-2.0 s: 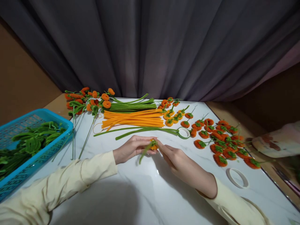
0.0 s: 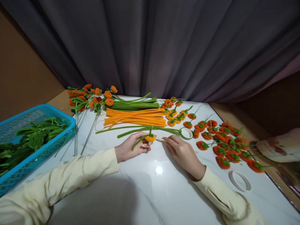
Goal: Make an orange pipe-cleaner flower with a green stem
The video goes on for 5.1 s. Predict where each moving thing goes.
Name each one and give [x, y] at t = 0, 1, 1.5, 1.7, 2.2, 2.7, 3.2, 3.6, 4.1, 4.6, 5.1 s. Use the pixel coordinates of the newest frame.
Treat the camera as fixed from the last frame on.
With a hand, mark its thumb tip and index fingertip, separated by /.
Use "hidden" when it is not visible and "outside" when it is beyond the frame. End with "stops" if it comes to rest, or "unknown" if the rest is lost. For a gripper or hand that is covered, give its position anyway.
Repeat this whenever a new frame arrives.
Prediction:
orange pipe-cleaner flower with green stem: [150, 138] [154, 151] [155, 149] [156, 149] [155, 148] [157, 151] [159, 150] [160, 148] [158, 152] [159, 155] [159, 157]
left hand: [148, 134]/[157, 137] [154, 148]/[158, 152] [155, 147]/[159, 147] [156, 146]/[158, 141] [156, 146]/[156, 143] [158, 149]/[156, 144] [159, 152]/[158, 146] [158, 145]/[153, 150] [165, 157]/[159, 165] [162, 150]/[156, 159] [159, 152]/[156, 157]
right hand: [167, 142]/[163, 141] [167, 161]/[159, 155] [166, 156]/[158, 151] [166, 151]/[159, 149] [165, 153]/[158, 146] [164, 154]/[160, 149] [174, 156]/[164, 157] [166, 153]/[162, 148] [165, 156]/[161, 151] [164, 160]/[160, 154] [167, 160]/[159, 154]

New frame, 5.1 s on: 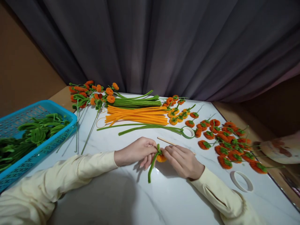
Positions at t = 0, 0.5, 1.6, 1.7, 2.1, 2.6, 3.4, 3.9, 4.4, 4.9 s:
orange pipe-cleaner flower with green stem: [160, 156] [159, 152] [159, 155] [160, 152] [160, 151] [160, 157] [160, 149] [160, 148] [157, 147] [158, 145]
left hand: [161, 151]/[158, 155] [157, 150]/[154, 155] [159, 158]/[155, 162] [159, 153]/[157, 158] [159, 149]/[158, 154] [160, 162]/[157, 162] [158, 148]/[163, 147] [160, 146]/[162, 145] [160, 143]/[159, 144] [160, 142]/[159, 140]
right hand: [168, 159]/[161, 152] [166, 157]/[163, 157] [165, 157]/[167, 162] [167, 157]/[167, 160] [170, 155]/[166, 158] [175, 161]/[168, 165] [165, 148]/[166, 153] [168, 146]/[165, 150] [164, 152]/[161, 151] [165, 149]/[159, 150]

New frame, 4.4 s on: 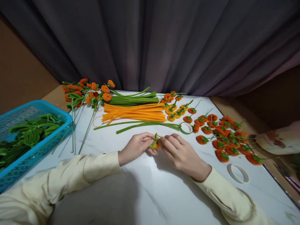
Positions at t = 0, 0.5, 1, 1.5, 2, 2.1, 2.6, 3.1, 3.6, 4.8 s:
orange pipe-cleaner flower with green stem: [155, 144] [156, 142] [155, 142] [156, 144] [154, 144] [155, 142] [158, 138] [155, 143] [155, 139] [155, 140]
left hand: [158, 140]/[157, 140] [158, 139]/[157, 137] [156, 142]/[157, 140] [156, 145]/[156, 145] [157, 140]/[159, 139] [156, 139]/[158, 137] [157, 137]/[156, 134] [158, 137]/[153, 136] [156, 136]/[150, 135] [156, 136]/[152, 143]
right hand: [162, 148]/[159, 147] [163, 146]/[158, 147] [162, 142]/[156, 143] [158, 140]/[162, 140] [159, 142]/[159, 136] [159, 141]/[159, 136] [160, 144]/[156, 134] [158, 145]/[156, 137] [157, 144]/[156, 146] [156, 143]/[157, 146]

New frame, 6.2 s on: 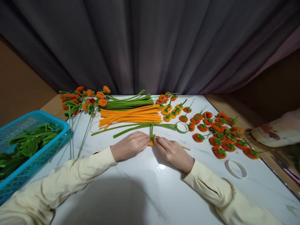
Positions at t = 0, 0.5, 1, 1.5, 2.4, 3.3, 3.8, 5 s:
orange pipe-cleaner flower with green stem: [151, 141] [151, 142] [152, 142] [154, 138] [152, 148] [151, 145] [150, 142] [147, 133]
left hand: [148, 144]/[151, 142] [148, 145]/[151, 143] [146, 149]/[152, 146] [150, 138]/[152, 133] [153, 150]/[157, 143] [153, 149]/[157, 139] [151, 139]/[150, 135] [148, 138]/[146, 133]
right hand: [159, 146]/[154, 141] [158, 148]/[153, 144] [157, 147]/[154, 144] [161, 147]/[156, 142] [161, 148]/[154, 149] [159, 148]/[153, 149] [159, 145]/[153, 142] [168, 140]/[167, 140]

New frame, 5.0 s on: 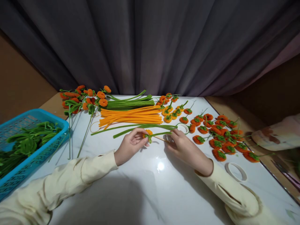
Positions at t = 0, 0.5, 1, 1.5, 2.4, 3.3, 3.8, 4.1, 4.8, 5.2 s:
orange pipe-cleaner flower with green stem: [148, 134] [147, 133] [148, 136] [149, 138] [149, 140] [149, 143] [150, 141] [150, 137] [146, 134] [149, 143]
thin wooden stick: [171, 142] [174, 150] [171, 162] [169, 164] [169, 168] hidden hidden [170, 163] [171, 143] [170, 141]
left hand: [149, 139]/[146, 135] [149, 139]/[148, 128] [151, 141]/[150, 132] [152, 143]/[151, 135] [153, 144]/[153, 133] [150, 134]/[148, 134] [152, 141]/[152, 135] [152, 140]/[154, 131] [145, 130]/[151, 129] [149, 138]/[155, 138]
right hand: [169, 142]/[167, 141] [169, 148]/[165, 151] [155, 144]/[148, 138] [156, 148]/[147, 146] [157, 153]/[150, 140] [168, 161]/[149, 137] [163, 155]/[150, 135] [158, 147]/[150, 136] [165, 141]/[163, 143] [163, 143]/[156, 142]

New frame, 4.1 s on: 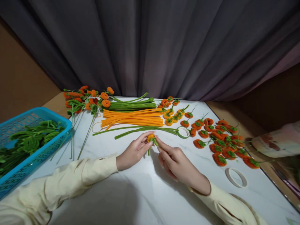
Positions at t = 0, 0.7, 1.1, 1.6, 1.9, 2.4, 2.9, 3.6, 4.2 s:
orange pipe-cleaner flower with green stem: [151, 139] [148, 136] [151, 145] [153, 156] [154, 154] [156, 154] [154, 154] [156, 154] [158, 154]
thin wooden stick: [172, 166] [172, 146] [172, 144] stops
left hand: [154, 143]/[156, 133] [147, 133]/[153, 132] [151, 140]/[157, 141] [155, 151]/[154, 158] [153, 148]/[152, 153] [156, 150]/[153, 152] [154, 149]/[158, 148] [157, 150]/[157, 148] [157, 155]/[157, 156]
right hand: [160, 150]/[151, 138] [166, 144]/[164, 146] [165, 146]/[158, 144] [159, 153]/[159, 156] [164, 154]/[157, 158] [164, 157]/[158, 158] [163, 157]/[157, 154] [169, 154]/[160, 157] [162, 154]/[163, 160]

